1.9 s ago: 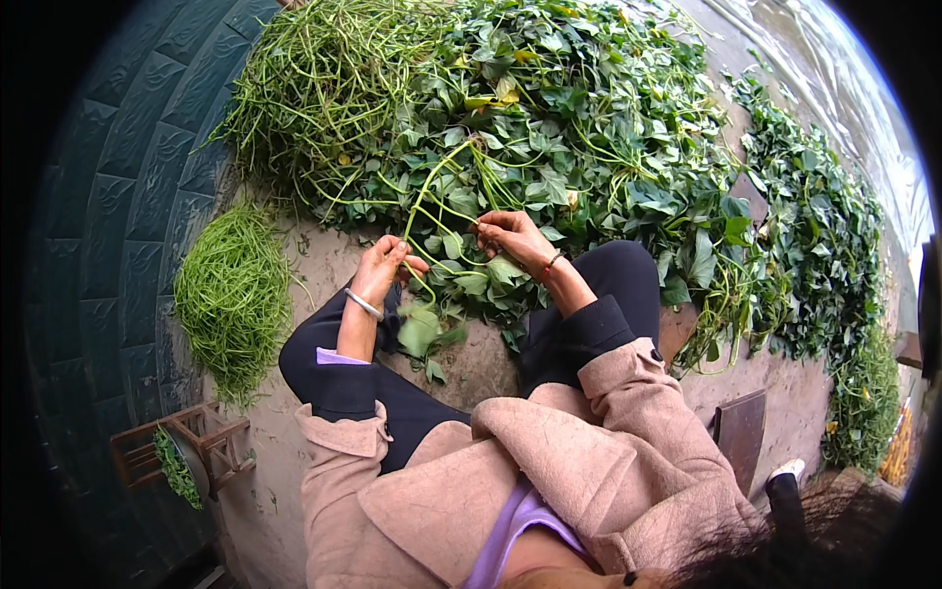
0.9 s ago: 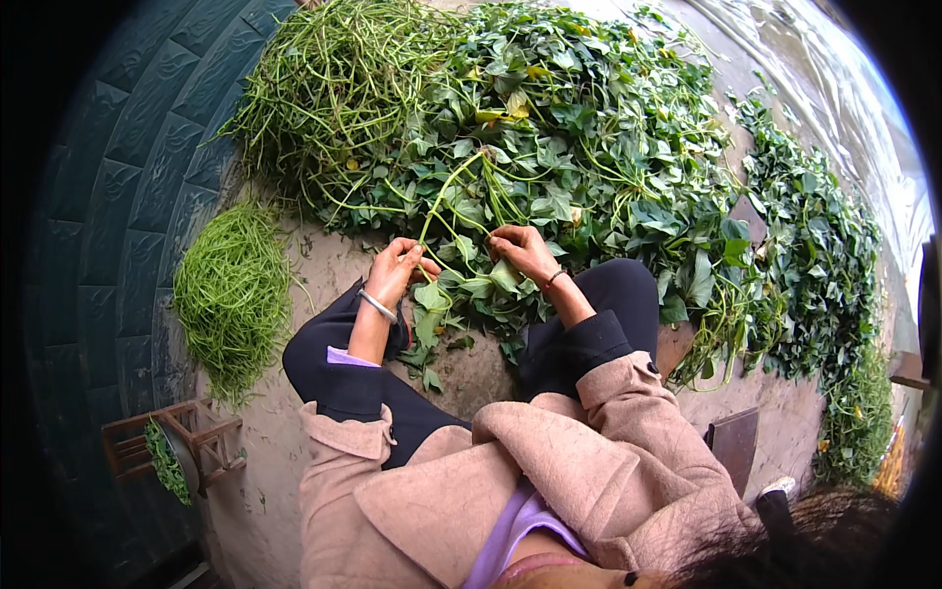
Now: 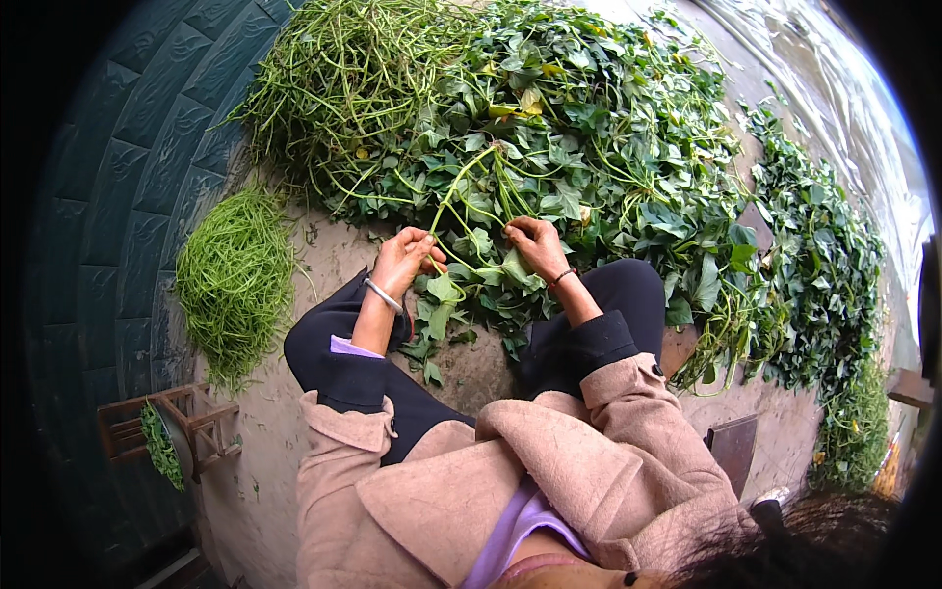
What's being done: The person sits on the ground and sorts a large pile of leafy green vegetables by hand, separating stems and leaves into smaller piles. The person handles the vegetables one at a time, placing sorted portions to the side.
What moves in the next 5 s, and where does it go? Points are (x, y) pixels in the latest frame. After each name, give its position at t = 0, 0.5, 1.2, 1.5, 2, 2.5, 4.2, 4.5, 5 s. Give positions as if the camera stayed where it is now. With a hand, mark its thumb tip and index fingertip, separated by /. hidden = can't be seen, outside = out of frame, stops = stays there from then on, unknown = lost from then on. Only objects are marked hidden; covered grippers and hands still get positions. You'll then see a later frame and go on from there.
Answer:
branching green vine: (436, 219) (440, 222) (440, 223) (429, 222) (385, 216) (420, 222) (460, 247) (460, 259) (424, 261)
left hand: (431, 235)/(433, 240) (434, 236)/(437, 240) (435, 234)/(438, 241) (425, 238)/(428, 241) (378, 232)/(385, 236) (411, 241)/(418, 247) (457, 256)/(460, 258) (454, 258)/(461, 258) (420, 242)/(434, 241)
right hand: (510, 230)/(506, 229) (510, 233)/(506, 233) (509, 232)/(505, 232) (505, 230)/(498, 230) (506, 235)/(496, 231) (495, 240)/(486, 232) (474, 255)/(469, 263) (456, 291)/(460, 301) (506, 250)/(500, 250)

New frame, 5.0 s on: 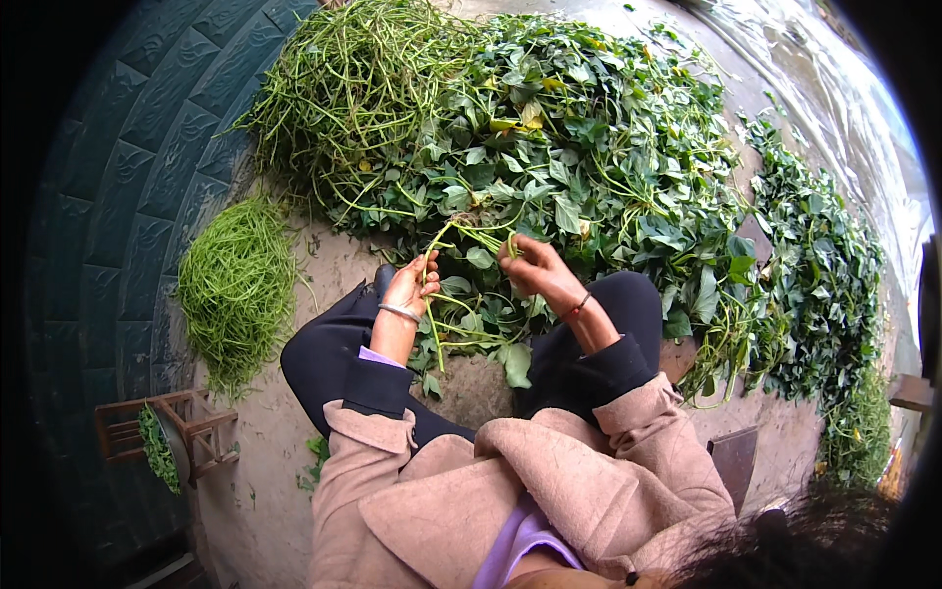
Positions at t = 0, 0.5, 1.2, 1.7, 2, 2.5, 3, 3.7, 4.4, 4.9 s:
branching green vine: (425, 272) (425, 275) (401, 275) (411, 274) (423, 274) (417, 279) (403, 273) (437, 286) (453, 284) (456, 283)
bunch of green leaf stalks: (509, 247) (458, 325) (537, 262) (502, 266) (457, 329) (455, 346) (493, 287) (469, 294) (500, 258) (523, 254)
left hand: (422, 253)/(436, 253) (419, 251)/(432, 250) (392, 244)/(404, 242) (407, 243)/(421, 234) (422, 247)/(435, 238) (410, 251)/(424, 247) (394, 246)/(409, 240) (430, 258)/(441, 253) (461, 281)/(471, 286) (469, 289)/(474, 289)
right hand: (506, 262)/(501, 262) (455, 335)/(458, 328) (519, 258)/(519, 248) (496, 265)/(493, 266) (449, 344)/(446, 332) (447, 356)/(453, 345) (491, 293)/(491, 292) (451, 311)/(455, 313) (490, 263)/(489, 262) (526, 239)/(515, 242)

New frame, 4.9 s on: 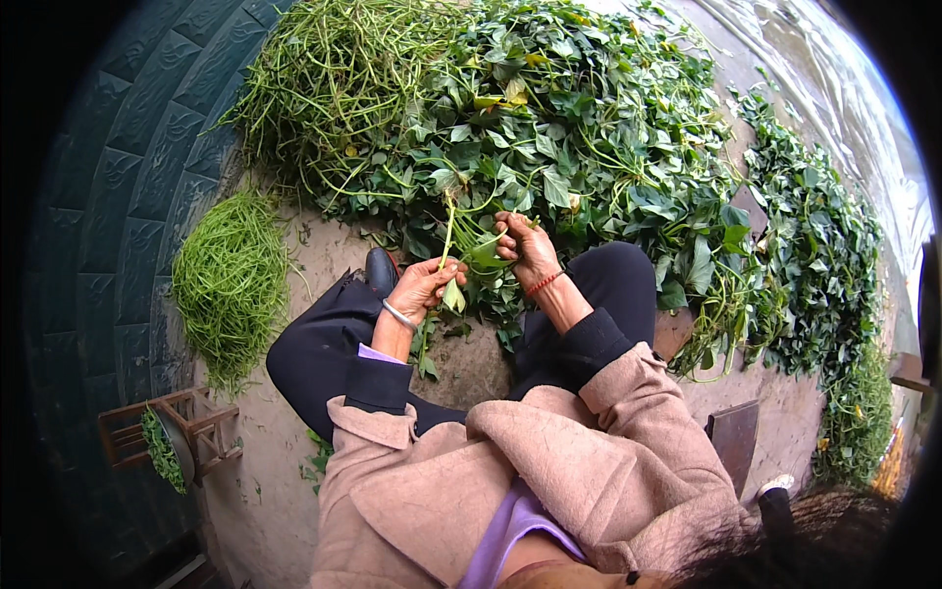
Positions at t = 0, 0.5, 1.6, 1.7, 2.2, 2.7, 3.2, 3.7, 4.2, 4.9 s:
branching green vine: (443, 262) (440, 263) (401, 259) (403, 257) (442, 259) (423, 268) (459, 277) (440, 273) (425, 267) (453, 260)
bunch of green leaf stalks: (509, 230) (512, 226) (503, 225) (503, 220) (471, 263) (456, 284) (501, 238) (514, 223) (512, 219) (497, 228)
left hand: (456, 266)/(462, 267) (455, 268)/(460, 271) (395, 239)/(427, 242) (395, 240)/(429, 243) (439, 258)/(452, 270) (424, 254)/(429, 256) (477, 286)/(473, 275) (458, 282)/(453, 273) (435, 269)/(438, 262) (447, 262)/(461, 260)
right hand: (512, 214)/(501, 218) (515, 212)/(507, 220) (490, 218)/(488, 231) (490, 215)/(485, 224) (464, 260)/(460, 257) (445, 288)/(439, 304) (497, 221)/(482, 221) (516, 209)/(503, 207) (504, 211)/(492, 212) (499, 235)/(501, 228)

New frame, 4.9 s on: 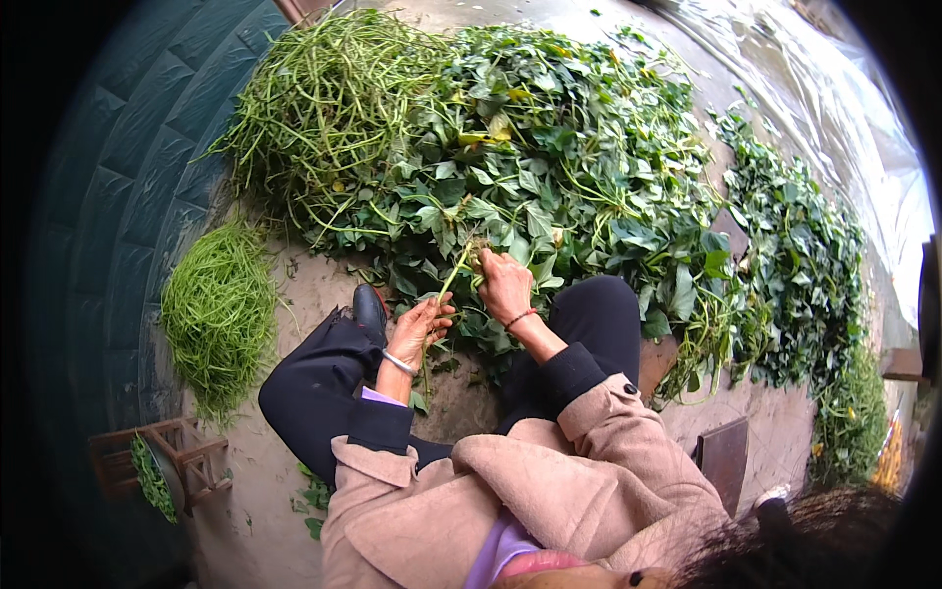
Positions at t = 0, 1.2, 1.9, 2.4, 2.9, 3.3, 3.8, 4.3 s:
branching green vine: (440, 297) (425, 307) (416, 299) (415, 306) (414, 305) (425, 307) (427, 311) (420, 301)
bunch of green leaf stalks: (483, 265) (457, 288) (481, 269) (457, 304) (456, 300) (463, 300) (442, 335) (440, 348)
left hand: (435, 299)/(449, 297) (422, 291)/(429, 290) (416, 298)/(420, 299) (413, 294)/(415, 305) (422, 308)/(428, 308) (425, 313)/(426, 311) (426, 297)/(436, 309) (411, 301)/(419, 308)
right hand: (485, 271)/(486, 265) (456, 297)/(459, 292) (484, 267)/(481, 260) (448, 307)/(449, 305) (447, 305)/(453, 304) (459, 304)/(459, 299) (454, 342)/(453, 337) (458, 358)/(457, 356)

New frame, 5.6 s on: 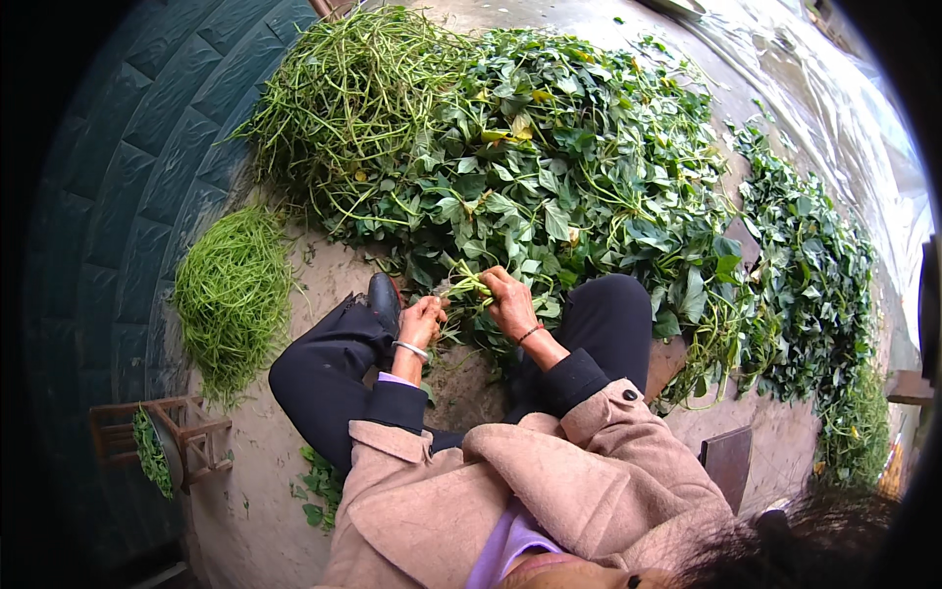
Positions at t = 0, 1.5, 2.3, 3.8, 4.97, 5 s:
bunch of green leaf stalks: (477, 284) (474, 299) (464, 326) (478, 280) (454, 329) (450, 335)
right hand: (485, 295)/(481, 280) (481, 307)/(480, 297) (455, 338)/(448, 336) (492, 290)/(490, 282) (467, 340)/(466, 333) (467, 344)/(464, 337)

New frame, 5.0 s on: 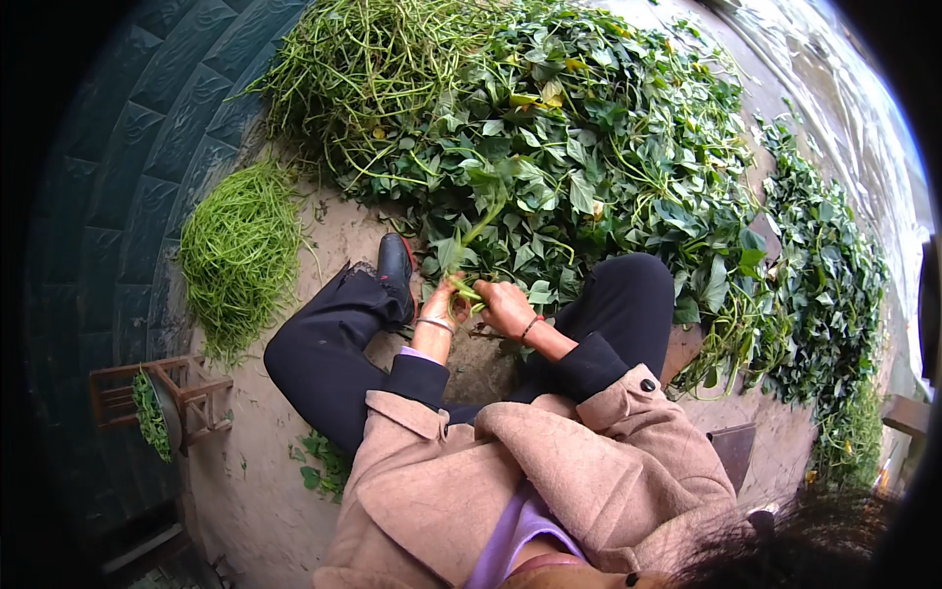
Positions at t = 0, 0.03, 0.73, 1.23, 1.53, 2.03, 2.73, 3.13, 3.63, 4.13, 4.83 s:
branching green vine: (452, 265) (443, 258) (443, 260) (445, 248) (464, 240) (366, 200) (459, 266) (437, 251) (463, 285) (465, 297) (453, 289)
bunch of green leaf stalks: (469, 294) (465, 301) (478, 303) (481, 301) (490, 297) (494, 270) (533, 225) (528, 226) (490, 262) (493, 288) (485, 289)
left hand: (450, 274)/(453, 275) (448, 274)/(452, 275) (443, 270)/(452, 268) (447, 257)/(457, 258) (463, 248)/(474, 249) (367, 218)/(382, 210) (457, 279)/(467, 273) (428, 264)/(440, 262) (473, 298)/(477, 290) (473, 310)/(477, 302) (448, 296)/(454, 293)
right hand: (482, 307)/(481, 300) (481, 311)/(479, 304) (501, 314)/(494, 306) (484, 311)/(495, 313) (501, 305)/(501, 299) (512, 282)/(506, 276) (529, 241)/(526, 233) (529, 239)/(527, 233) (512, 268)/(503, 262) (504, 287)/(506, 289) (483, 301)/(492, 291)

